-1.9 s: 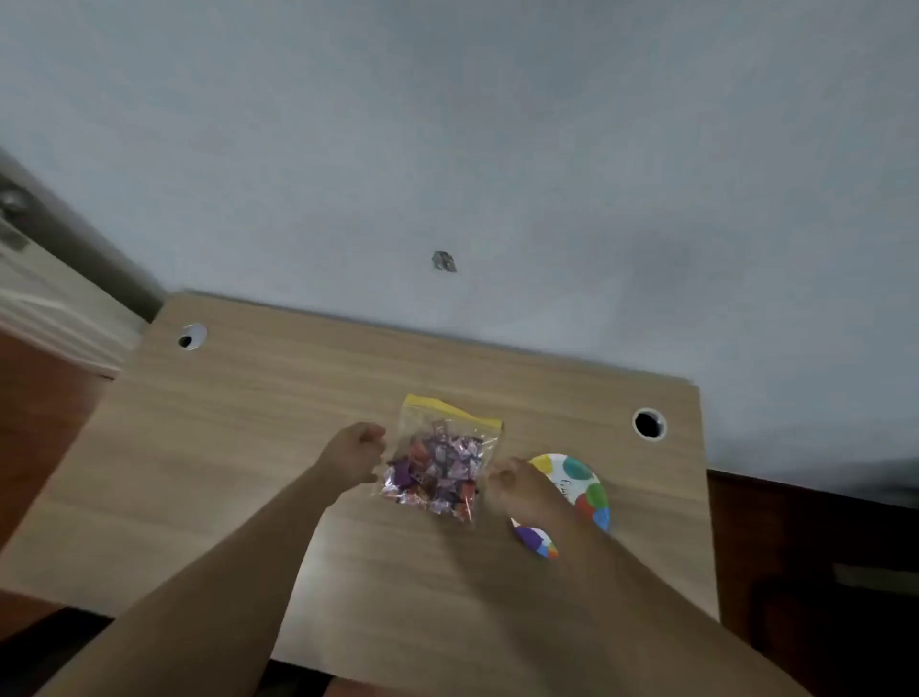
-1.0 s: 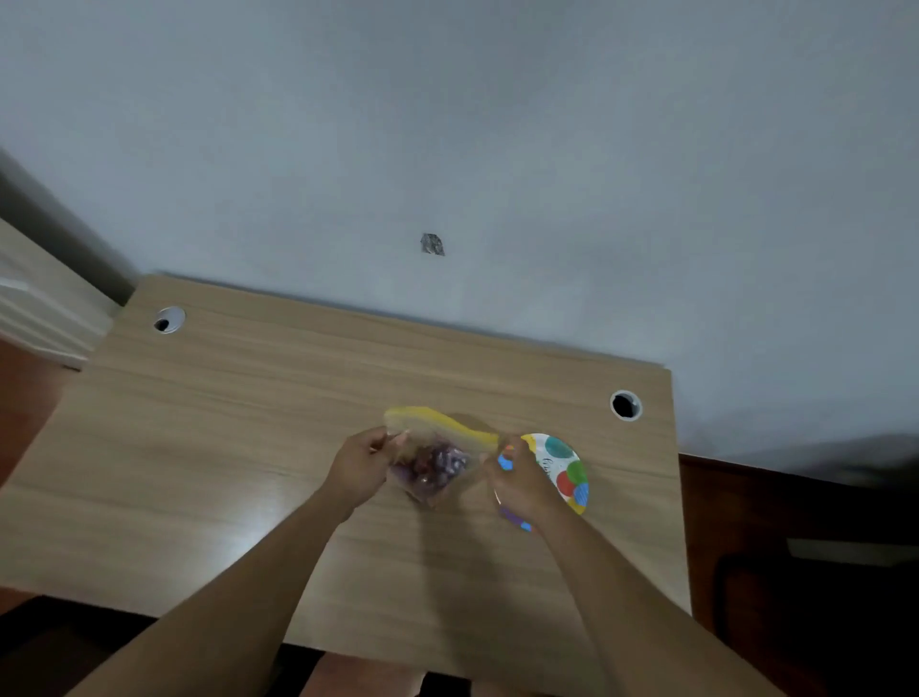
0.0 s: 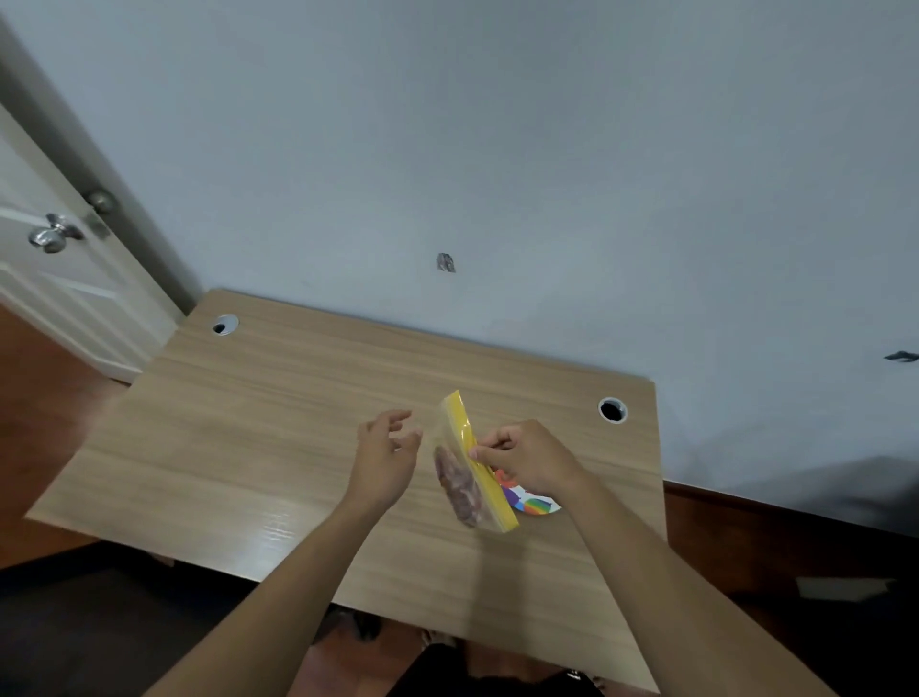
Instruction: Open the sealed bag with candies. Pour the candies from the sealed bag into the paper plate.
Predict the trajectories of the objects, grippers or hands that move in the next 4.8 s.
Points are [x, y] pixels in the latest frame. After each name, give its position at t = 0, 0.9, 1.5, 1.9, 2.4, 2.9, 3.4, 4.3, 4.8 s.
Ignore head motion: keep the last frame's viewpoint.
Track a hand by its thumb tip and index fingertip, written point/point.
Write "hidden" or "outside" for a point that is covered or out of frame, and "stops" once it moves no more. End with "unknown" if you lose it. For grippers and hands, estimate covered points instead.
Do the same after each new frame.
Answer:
clear zip bag with yellow seal: [471, 467] [482, 477] [493, 466] [501, 474] [514, 469] [544, 471] [548, 474] [540, 515] [537, 515]
left hand: [415, 428]/[411, 415] [465, 461]/[466, 469] [460, 452]/[473, 468] [449, 471]/[436, 495] [439, 472]/[463, 425] [498, 455]/[506, 466] [520, 456]/[528, 472] [519, 500]/[532, 501] [520, 499]/[527, 500]
right hand: [472, 454]/[476, 460] [488, 468]/[496, 473] [526, 448]/[532, 454] [561, 449]/[558, 443] [543, 436]/[550, 440] [598, 414]/[586, 428] [616, 444]/[565, 455] [561, 499]/[563, 521] [557, 502]/[552, 520]

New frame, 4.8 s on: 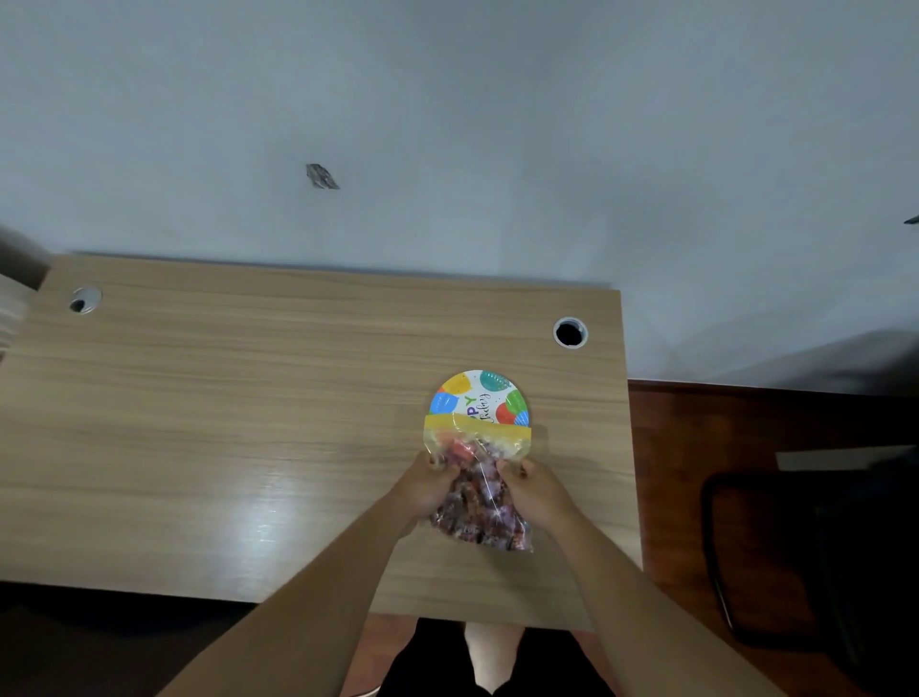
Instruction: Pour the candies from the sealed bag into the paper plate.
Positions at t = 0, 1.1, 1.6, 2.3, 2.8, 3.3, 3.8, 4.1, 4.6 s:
clear zip bag with yellow seal: [478, 481] [476, 481] [476, 476] [475, 480] [472, 474] [471, 472] [470, 474] [472, 466] [464, 435]
left hand: [457, 466]/[464, 468] [457, 468]/[457, 469] [463, 466]/[460, 466] [459, 482]/[450, 470] [458, 476]/[448, 469] [455, 453]/[460, 456] [446, 454]/[451, 454] [435, 451]/[445, 440] [399, 392]/[412, 402]
right hand: [501, 462]/[499, 479] [496, 464]/[499, 478] [500, 458]/[499, 459] [505, 466]/[499, 474] [497, 464]/[499, 462] [494, 468]/[496, 461] [492, 455]/[493, 458] [517, 440]/[508, 451] [516, 416]/[513, 426]

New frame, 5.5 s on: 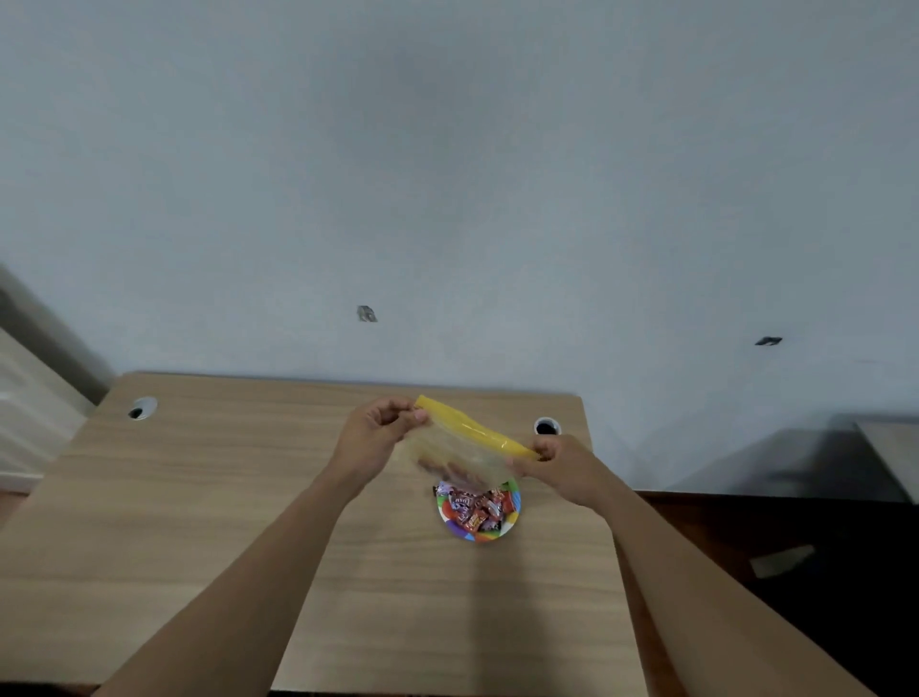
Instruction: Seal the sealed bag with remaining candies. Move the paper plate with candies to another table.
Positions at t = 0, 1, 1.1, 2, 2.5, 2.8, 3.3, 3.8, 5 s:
clear zip bag with yellow seal: [462, 447] [448, 455] [446, 456] [436, 433] [417, 427] [415, 436] [400, 447] [373, 493] [370, 467]
left hand: [423, 418]/[422, 416] [425, 419]/[424, 419] [422, 420]/[421, 422] [401, 395]/[398, 402] [362, 388]/[367, 395] [359, 398]/[365, 405] [336, 422]/[336, 427] [306, 466]/[310, 469] [386, 465]/[392, 467]
right hand: [506, 457]/[521, 469] [431, 420]/[432, 422] [427, 421]/[429, 422] [448, 423]/[453, 425] [467, 436]/[479, 444] [467, 437]/[488, 448] [441, 440]/[468, 444] [408, 470]/[428, 474] [518, 474]/[519, 477]

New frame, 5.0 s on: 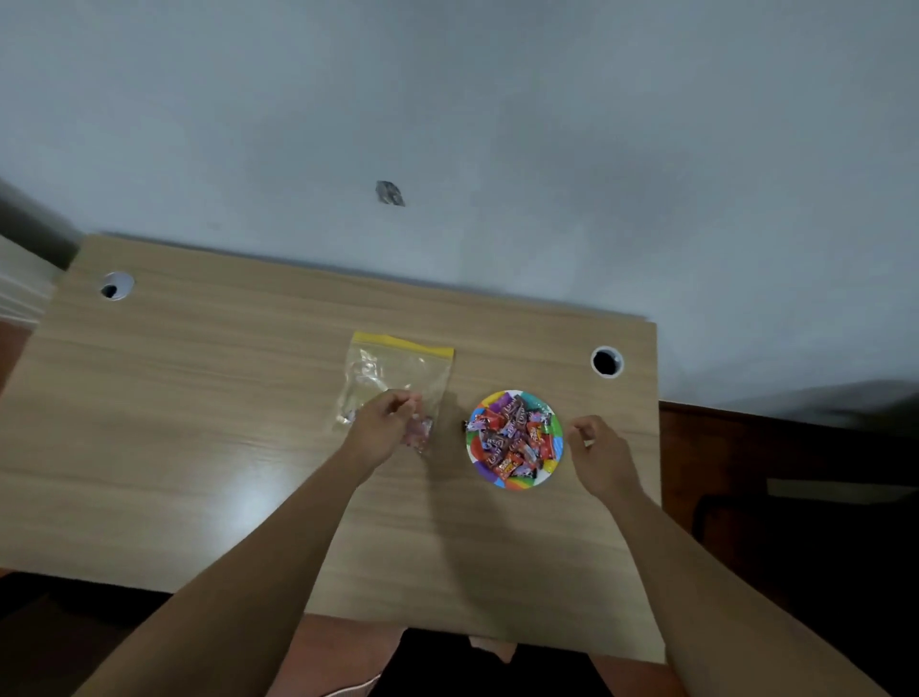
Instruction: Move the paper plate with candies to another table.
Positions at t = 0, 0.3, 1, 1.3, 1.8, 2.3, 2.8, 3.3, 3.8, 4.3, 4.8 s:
colorful paper plate: [514, 438] [514, 438] [512, 449] [516, 455] [573, 472] [712, 591] outside outside outside outside outside
left hand: [410, 406]/[418, 406] [459, 421]/[457, 421] [474, 434]/[477, 433] [474, 440]/[477, 443] [528, 448]/[530, 452] [665, 549]/[658, 551] outside outside outside outside outside
right hand: [571, 432]/[570, 433] [575, 455]/[575, 454] [560, 459]/[557, 458] [566, 467]/[563, 468] [634, 503]/[629, 500] [798, 659]/[784, 653] outside outside outside outside outside

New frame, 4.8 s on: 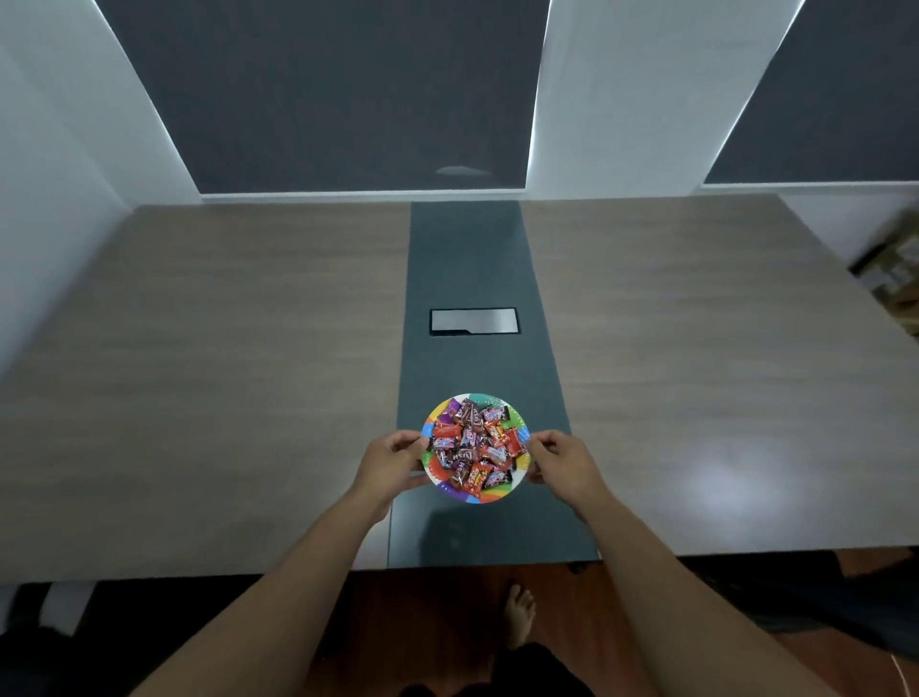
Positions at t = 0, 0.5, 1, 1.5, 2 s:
colorful paper plate: [475, 448] [498, 370] [483, 327] [476, 317] [476, 318]
left hand: [425, 440]/[432, 445] [458, 366]/[460, 371] [448, 321]/[449, 326] [446, 313]/[446, 319] [445, 313]/[445, 319]
right hand: [529, 442]/[526, 450] [542, 362]/[541, 370] [518, 323]/[517, 331] [509, 313]/[507, 316] [509, 314]/[505, 321]

